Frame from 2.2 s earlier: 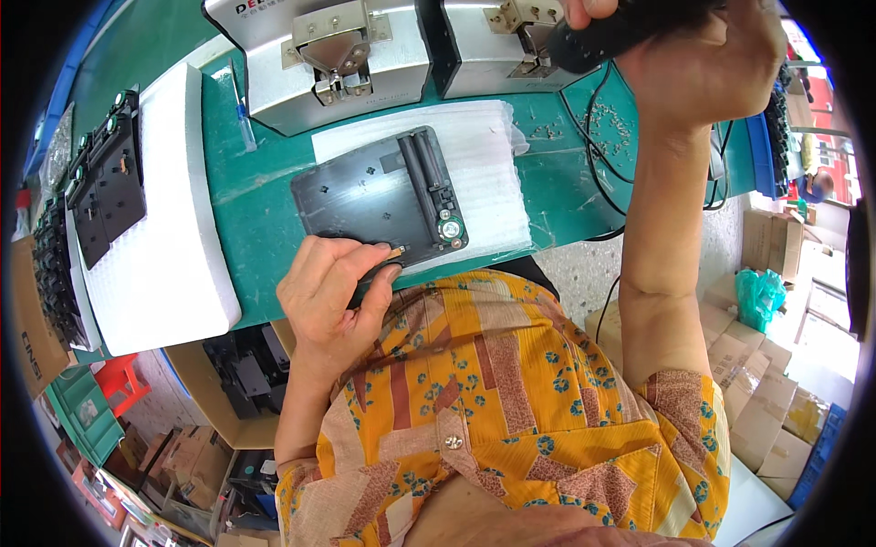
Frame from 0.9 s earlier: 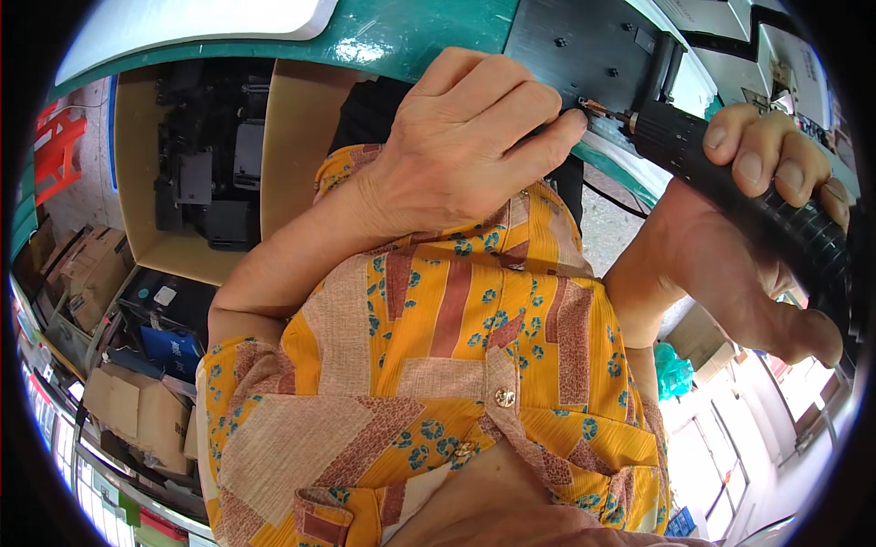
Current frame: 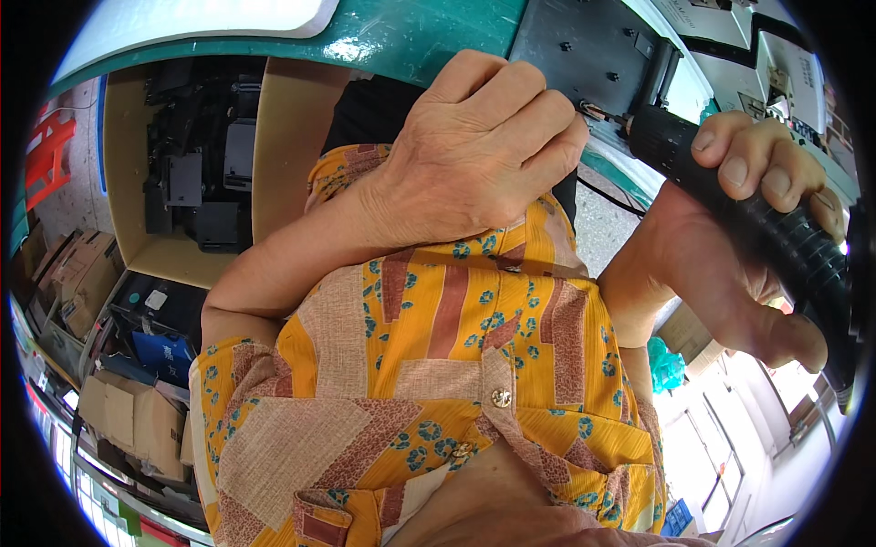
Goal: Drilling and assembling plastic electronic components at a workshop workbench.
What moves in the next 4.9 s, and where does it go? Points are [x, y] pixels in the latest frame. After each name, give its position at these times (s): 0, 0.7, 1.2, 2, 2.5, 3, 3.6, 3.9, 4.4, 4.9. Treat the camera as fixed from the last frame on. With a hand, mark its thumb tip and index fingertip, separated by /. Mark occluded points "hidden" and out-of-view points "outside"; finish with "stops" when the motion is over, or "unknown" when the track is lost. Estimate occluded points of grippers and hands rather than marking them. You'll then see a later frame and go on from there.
black electric screwdriver: [753, 212] [749, 212] [751, 213] [765, 223] [724, 135] [736, 140] [745, 136] [746, 133] [752, 139] [759, 145]
black plastic plate with hinge: [591, 57] [589, 56] [590, 59] [561, 38] [514, 17] [553, 75] [175, 190] [183, 148] [219, 92] [247, 65]
left hand: [538, 150]/[578, 130] [537, 152]/[577, 129] [532, 159]/[573, 129] [511, 78]/[532, 54] [588, 73]/outside [568, 132]/[612, 26] [186, 227]/[180, 118] [160, 170]/[178, 117] [225, 112]/[221, 75] [242, 75]/[222, 81]
right hand: [766, 430]/[820, 249] [765, 425]/[815, 246] [774, 418]/[797, 191] [779, 318]/[804, 222] [762, 168]/[737, 100] [774, 158]/[745, 109] [790, 146]/[761, 108] [794, 140]/[762, 109] [804, 145]/[769, 114] [809, 152]/[772, 122]

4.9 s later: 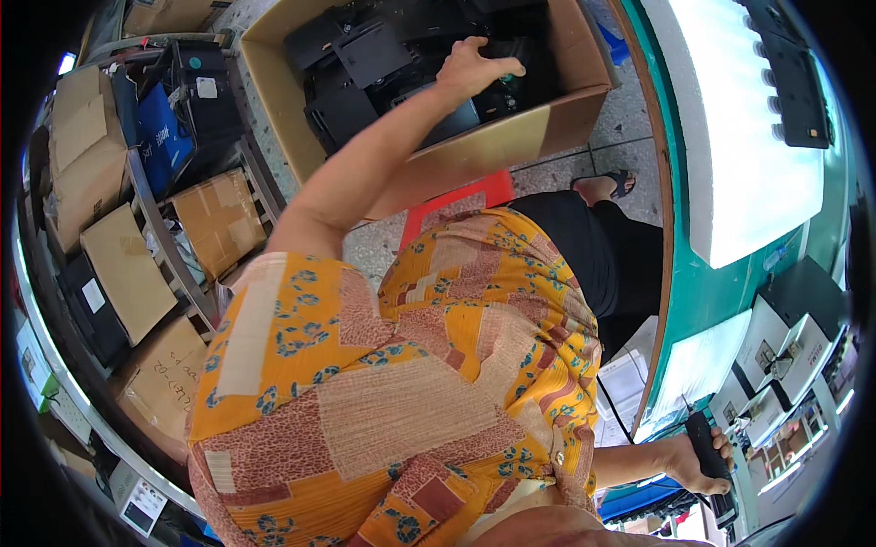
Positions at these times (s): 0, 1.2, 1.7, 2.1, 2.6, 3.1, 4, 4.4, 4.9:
black electric screwdriver: [710, 462] [708, 449] [694, 461] [692, 464] [691, 469] [694, 467] [695, 461] [701, 446] [699, 474]
black plastic plate with hinge: [801, 101] [801, 101] [801, 101] [801, 101] [801, 106] [799, 95] [816, 153] [719, 348] [727, 369]
left hand: [520, 72]/[488, 41] [523, 70]/[524, 53] [485, 37]/[481, 32] [767, 100]/[758, 47] [770, 80]/[746, 79] [769, 70]/[765, 74] [782, 148]/[772, 149] [693, 334]/[676, 335] [724, 336]/[714, 332]
right hand: [730, 484]/[726, 457] [731, 475]/[731, 451] [699, 483]/[714, 453] [693, 483]/[711, 450] [686, 484]/[709, 452] [688, 481]/[710, 452] [702, 479]/[719, 443] [701, 479]/[720, 451] [678, 503]/[717, 464]

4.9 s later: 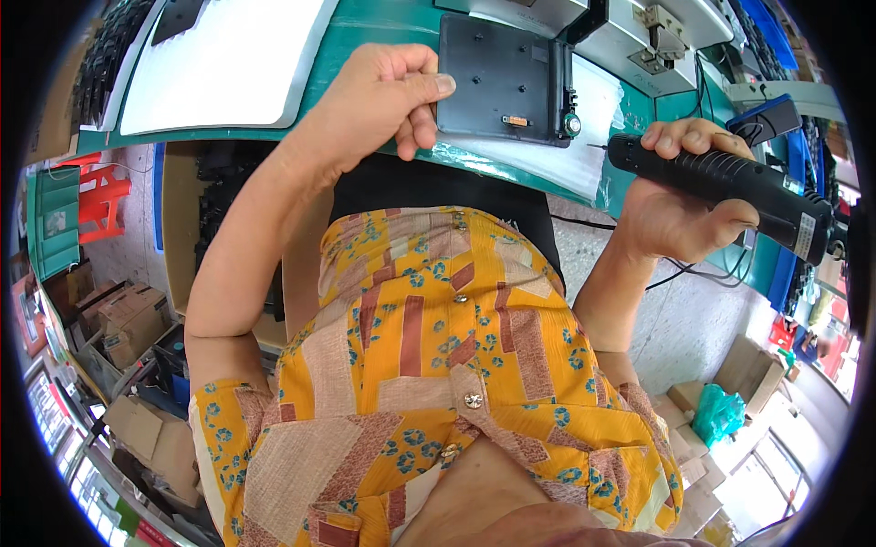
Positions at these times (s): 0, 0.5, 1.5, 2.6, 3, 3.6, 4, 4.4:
black electric screwdriver: [719, 181] [704, 146] [706, 162] outside outside [656, 48] [678, 142] [676, 149]
black plastic plate with hinge: [504, 79] [495, 89] [478, 87] stops
left hand: [452, 81]/[427, 101] [441, 79]/[413, 101] [406, 89]/[388, 102] [412, 104]/[400, 99] [413, 104]/[399, 98] [411, 106]/[399, 99] [434, 126]/[436, 111] [480, 149]/[489, 139]
right hand: [747, 248]/[723, 135] [744, 216]/[707, 103] [761, 247]/[731, 127] [793, 99]/outside [781, 91]/outside [800, 194]/[702, 9] [781, 258]/[724, 102] [778, 278]/[732, 123]

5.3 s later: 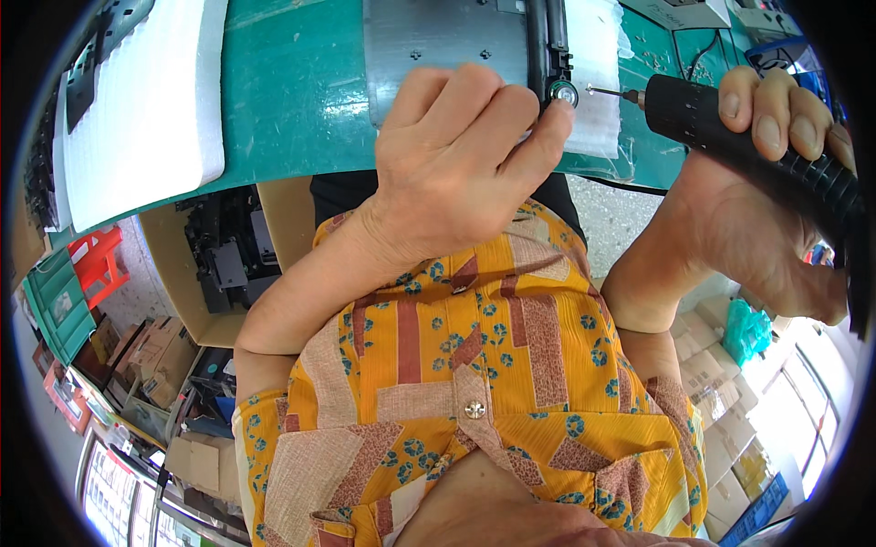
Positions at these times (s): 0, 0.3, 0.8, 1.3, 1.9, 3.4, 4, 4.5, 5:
black electric screwdriver: [760, 141] [757, 142] [749, 148] [744, 150] [743, 147] [736, 118] [740, 115] [739, 105] [735, 93]
left hand: [517, 137]/[566, 115] [516, 119]/[533, 109] [528, 99]/[542, 99] [548, 103]/[562, 92] [545, 100]/[546, 90] [547, 114]/[551, 100] [523, 126]/[568, 109] [529, 131]/[567, 111] [543, 144]/[565, 104]
right hand: [825, 318]/[815, 145] [820, 318]/[812, 149] [809, 323]/[804, 168] [799, 324]/[799, 183] [801, 323]/[798, 181] [806, 322]/[796, 165] [809, 322]/[795, 161] [817, 328]/[805, 164] unknown

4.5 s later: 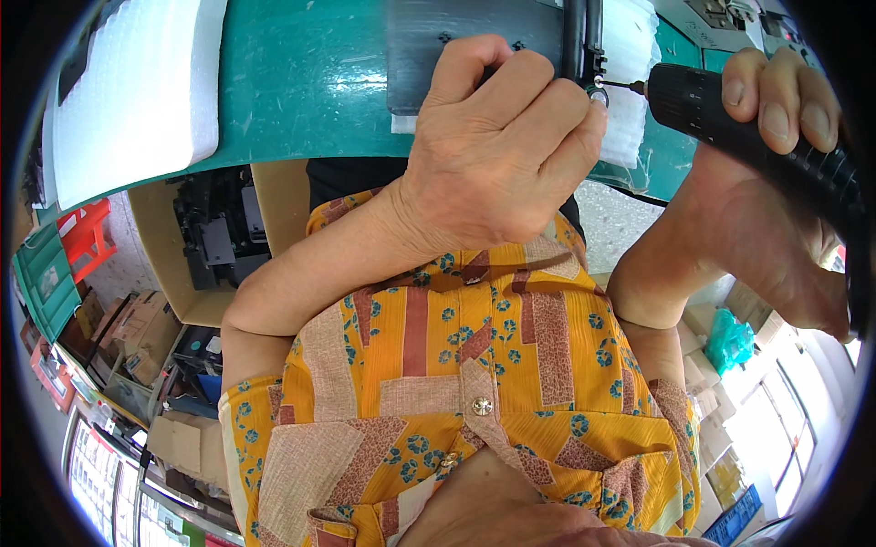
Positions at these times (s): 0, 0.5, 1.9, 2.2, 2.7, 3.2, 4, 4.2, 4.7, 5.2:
black electric screwdriver: [764, 137] [767, 128] hidden hidden hidden hidden [781, 191] [778, 188] [773, 189] [778, 260]
black plastic plate with hinge: [493, 41] [496, 40] [519, 44] [520, 42] [514, 37] [516, 40] [544, 56] [546, 57] [548, 60] [551, 45]
left hand: [552, 130]/[597, 116] [566, 145]/[595, 108] [577, 152]/[598, 126] [578, 151]/[596, 126] [574, 147]/[595, 120] [572, 143]/[598, 122] [562, 97]/[600, 90] [566, 97]/[596, 91] [565, 107]/[604, 97] [568, 93]/[601, 87]

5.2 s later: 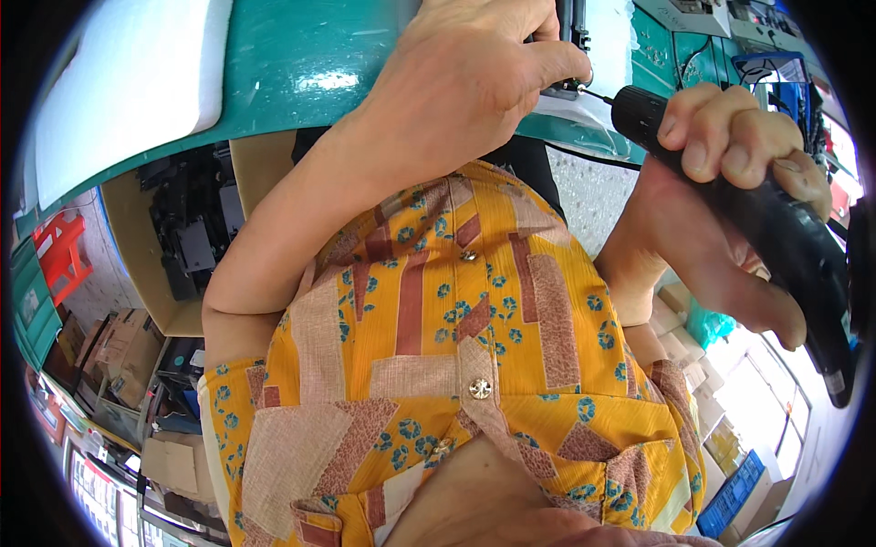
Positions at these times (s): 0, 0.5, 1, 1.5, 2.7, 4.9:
black electric screwdriver: [746, 202] [764, 222] [780, 150] [793, 82] [812, 121] [666, 79]
black plastic plate with hinge: [527, 34] [463, 5] [453, 14] [462, 17] [460, 19] [468, 25]
left hand: [542, 78]/[573, 70] [477, 60]/[517, 49] [444, 43]/[464, 21] [454, 50]/[476, 29] [428, 51]/[448, 28] [441, 76]/[462, 50]
right hand: [755, 397]/[798, 192] [769, 338]/[789, 196] [807, 275]/[817, 146] unknown

